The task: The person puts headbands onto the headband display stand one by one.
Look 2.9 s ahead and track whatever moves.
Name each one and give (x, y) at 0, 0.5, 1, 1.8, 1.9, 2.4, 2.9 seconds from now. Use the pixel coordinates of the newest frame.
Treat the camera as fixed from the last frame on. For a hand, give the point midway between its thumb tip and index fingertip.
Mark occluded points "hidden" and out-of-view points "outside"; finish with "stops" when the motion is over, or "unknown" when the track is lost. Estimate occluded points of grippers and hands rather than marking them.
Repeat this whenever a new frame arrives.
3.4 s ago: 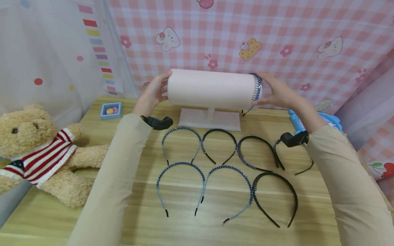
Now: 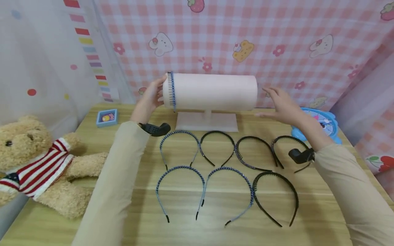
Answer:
black headband with blue beads: (291, 152) (293, 143) (295, 135) (264, 96) (262, 95) (256, 92) (251, 92)

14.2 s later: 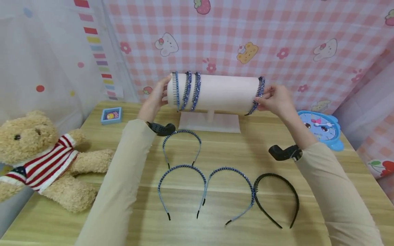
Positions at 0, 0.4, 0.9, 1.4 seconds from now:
black headband with blue beads: (259, 95) (259, 95) (253, 93) (240, 93)
right hand: (255, 98) (255, 89) (249, 95) (236, 93)

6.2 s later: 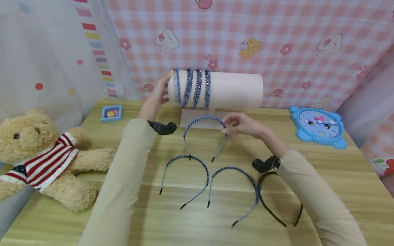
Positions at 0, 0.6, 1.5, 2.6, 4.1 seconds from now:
light blue beaded headband: (205, 135) (237, 133) (272, 109) (254, 90) (218, 90)
right hand: (221, 128) (246, 124) (270, 100) (248, 87) (220, 85)

